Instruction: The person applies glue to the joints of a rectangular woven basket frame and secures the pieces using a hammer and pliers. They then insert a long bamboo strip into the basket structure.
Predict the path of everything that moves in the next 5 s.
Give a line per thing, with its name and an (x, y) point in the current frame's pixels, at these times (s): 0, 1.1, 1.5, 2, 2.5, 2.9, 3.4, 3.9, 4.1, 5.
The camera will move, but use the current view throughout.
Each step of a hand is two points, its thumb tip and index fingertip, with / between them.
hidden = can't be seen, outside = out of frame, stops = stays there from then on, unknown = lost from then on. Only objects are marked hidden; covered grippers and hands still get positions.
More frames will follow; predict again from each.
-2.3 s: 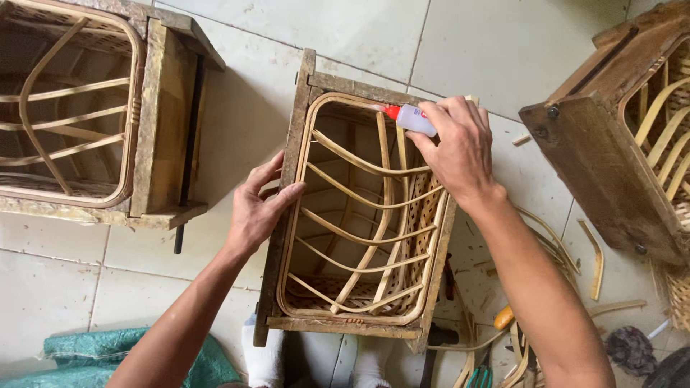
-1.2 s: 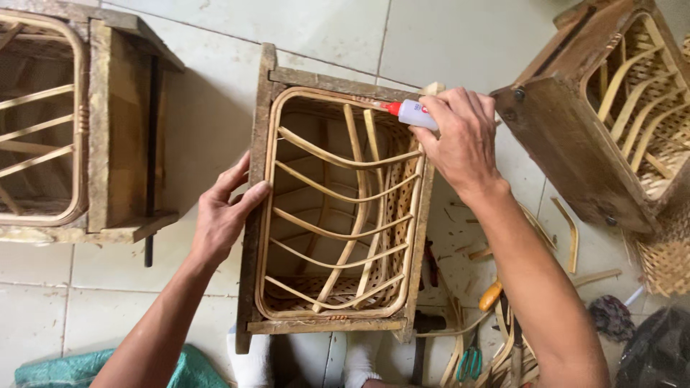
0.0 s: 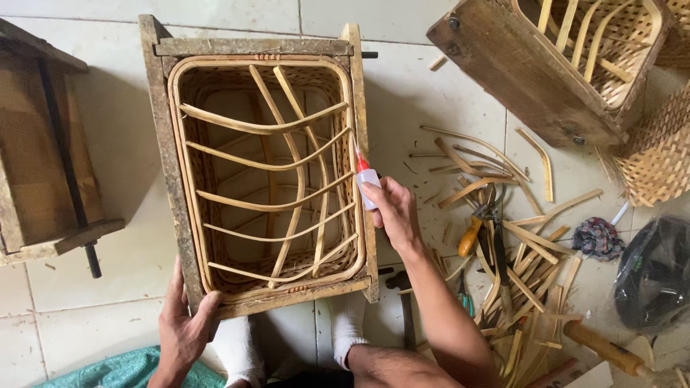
small glue bottle with red cap: (368, 185) (392, 247) (375, 264) (378, 266) (378, 269) (375, 233) (384, 254) (374, 273) (374, 272) (403, 273)
gray-brown wooden mold with woven basket: (267, 175) (275, 166) (270, 162) (275, 159) (272, 158) (275, 160) (283, 159) (289, 161) stops
left hand: (214, 295)/(180, 257) (219, 288)/(183, 250) (213, 280)/(177, 244) (217, 275)/(184, 241) (216, 275)/(183, 239) (217, 276)/(184, 240) (222, 280)/(191, 245) (236, 287)/(200, 250) stops
right hand: (369, 186)/(372, 198) (391, 255)/(385, 244) (374, 272)/(373, 274) (375, 274)/(377, 280) (377, 276)/(376, 279) (376, 241)/(375, 246) (379, 267)/(384, 256) (381, 288)/(377, 260) (385, 285)/(376, 259) (406, 287)/(402, 260)

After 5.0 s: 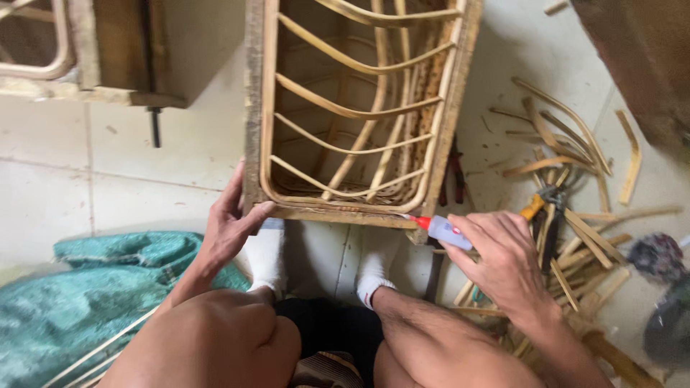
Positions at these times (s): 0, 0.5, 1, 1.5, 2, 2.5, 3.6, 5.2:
small glue bottle with red cap: (445, 231) (378, 223) (355, 221) (339, 169) (276, 129) (295, 51) outside (506, 96)
gray-brown wooden mold with woven basket: (356, 92) (388, 79) (400, 82) (404, 81) (410, 79) (408, 84) (401, 107) (369, 132)
left hand: (271, 207)/(248, 160) (288, 207)/(263, 156) (295, 205)/(272, 157) (287, 192)/(277, 155) (295, 188)/(285, 157) (296, 189)/(287, 158) (296, 197)/(287, 165) outside
right hand: (444, 245)/(449, 217) (394, 235)/(394, 209) (375, 234)/(377, 205) (379, 173)/(368, 151) (325, 118)/(309, 108) (340, 51)/(331, 35) outside (493, 99)/(510, 90)

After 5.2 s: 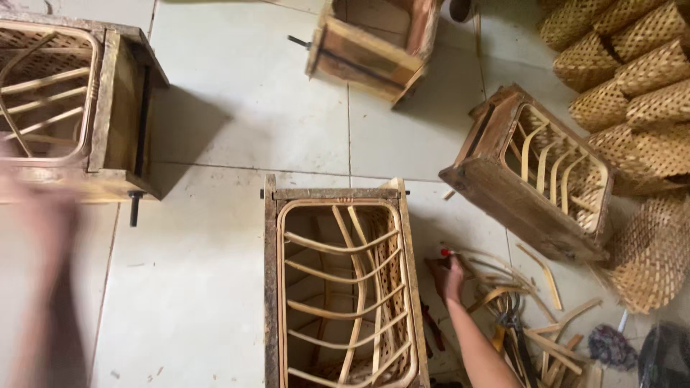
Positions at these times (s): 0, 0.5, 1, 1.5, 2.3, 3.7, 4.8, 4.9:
gray-brown wooden mold with woven basket: (343, 293) (332, 282) (309, 268) (301, 283) (62, 357) stops
reddish wooden mold with woven basket: (537, 172) (537, 172) (537, 172) (537, 172) (537, 172) (478, 175) (319, 257) (319, 257)
left hand: (100, 160)/(18, 132) (292, 199)/(289, 163) (235, 199)/(225, 185) (184, 303)/(161, 310) outside outside outside/(290, 340) outside/(273, 346)
right hand: (433, 248)/(442, 239) (417, 364)/(418, 352) (414, 330)/(404, 327) (401, 322)/(405, 312) (222, 354)/(204, 324) (405, 199)/(416, 201) outside outside

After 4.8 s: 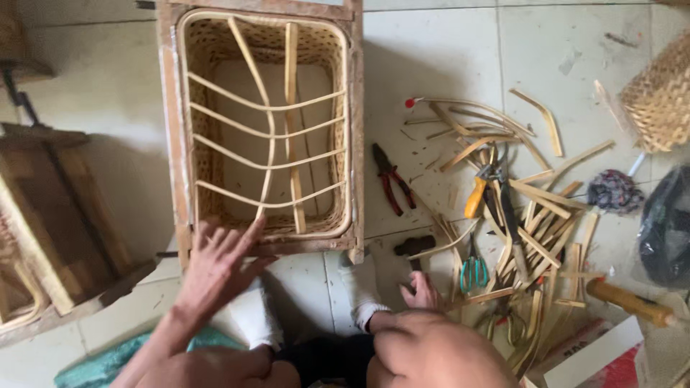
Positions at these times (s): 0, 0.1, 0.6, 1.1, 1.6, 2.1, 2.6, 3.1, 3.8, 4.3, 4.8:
reddish wooden mold with woven basket: (267, 127) (267, 128) (279, 139) (292, 142) (312, 131) (318, 128) (300, 137) (282, 150) (301, 144) (314, 137) (283, 138)
dark hammer: (416, 259) (416, 257) (445, 247) (356, 255) (292, 268) (230, 156) (252, 133) (361, 27) (237, 19) (186, 95) (415, 199)
left hand: (268, 262)/(256, 214) (252, 261)/(240, 221) (275, 267)/(257, 242) (242, 244)/(222, 211) (196, 234)/(241, 211) (266, 240)/(250, 213) (285, 272)/(268, 241) (277, 285)/(273, 255) (245, 244)/(230, 221) (255, 230)/(238, 204) (279, 274)/(272, 242)
right hand: (395, 280)/(410, 266) (397, 274)/(414, 262) (446, 272)/(443, 272) (381, 270)/(375, 250) (328, 266)/(305, 247) (279, 174)/(265, 155) (297, 152)/(297, 153) (381, 62)/(374, 63) (272, 43)/(281, 54) (237, 115)/(225, 96) (422, 226)/(417, 229)

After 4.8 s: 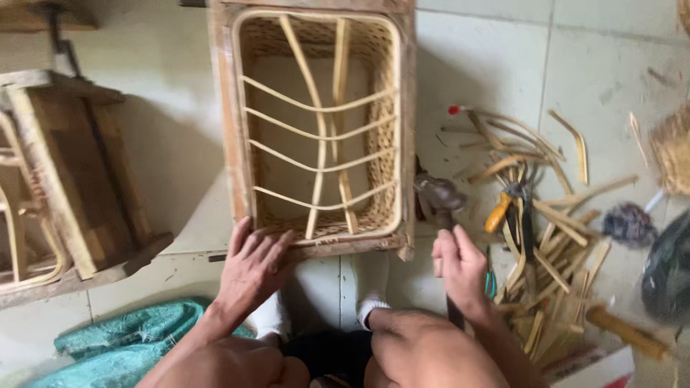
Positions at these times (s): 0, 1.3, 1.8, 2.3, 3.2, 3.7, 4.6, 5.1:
reddish wooden mold with woven basket: (318, 127) (325, 127) (337, 121) (338, 116) (355, 119) (358, 118) (353, 119) (352, 125)
dark hammer: (441, 207) (417, 271) stops
red and black pliers: (426, 192) (426, 192) (440, 168) (459, 182) (296, 189) (298, 189) (295, 234) (317, 228)
left hand: (292, 263)/(290, 230) (243, 209)/(234, 170) (261, 204)/(244, 166) (264, 200)/(250, 167) (287, 205)/(267, 172) (290, 204)/(271, 172) (294, 231)/(268, 199) (288, 240)/(265, 203)
right hand: (441, 235)/(434, 237) (427, 206)/(442, 191) (431, 180)/(438, 181) (477, 176)/(474, 170) (369, 202)/(384, 195) (367, 205)/(374, 203) (358, 242)/(365, 231) (389, 211)/(359, 199)

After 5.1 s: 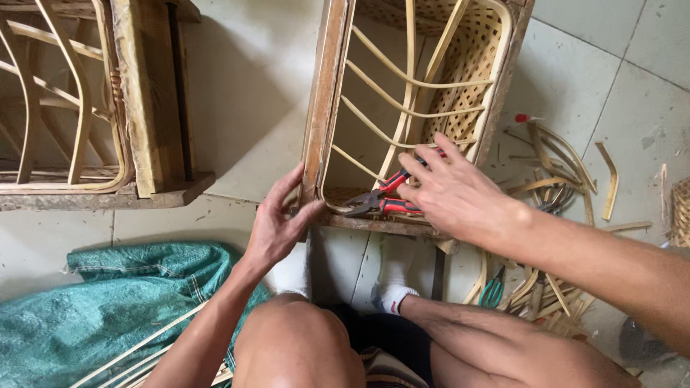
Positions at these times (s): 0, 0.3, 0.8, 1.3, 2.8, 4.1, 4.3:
small glue bottle with red cap: (514, 117) (514, 117) (514, 117) (514, 117) (539, 102) outside outside
reddish wooden mold with woven basket: (415, 108) (421, 110) (414, 110) (384, 106) (380, 124) (393, 129) (392, 132)
red and black pliers: (383, 200) (379, 196) (370, 203) (523, 226) (481, 182) stops
left hand: (320, 207)/(304, 165) (330, 208)/(306, 167) (326, 211)/(303, 169) (320, 234)/(336, 201) (327, 34)/outside (346, 44)/outside (345, 46)/outside
right hand: (432, 202)/(402, 184) (420, 208)/(400, 193) (415, 212)/(415, 201) (496, 231)/(509, 230) (504, 102)/(526, 90) (437, 23)/outside (435, 22)/outside

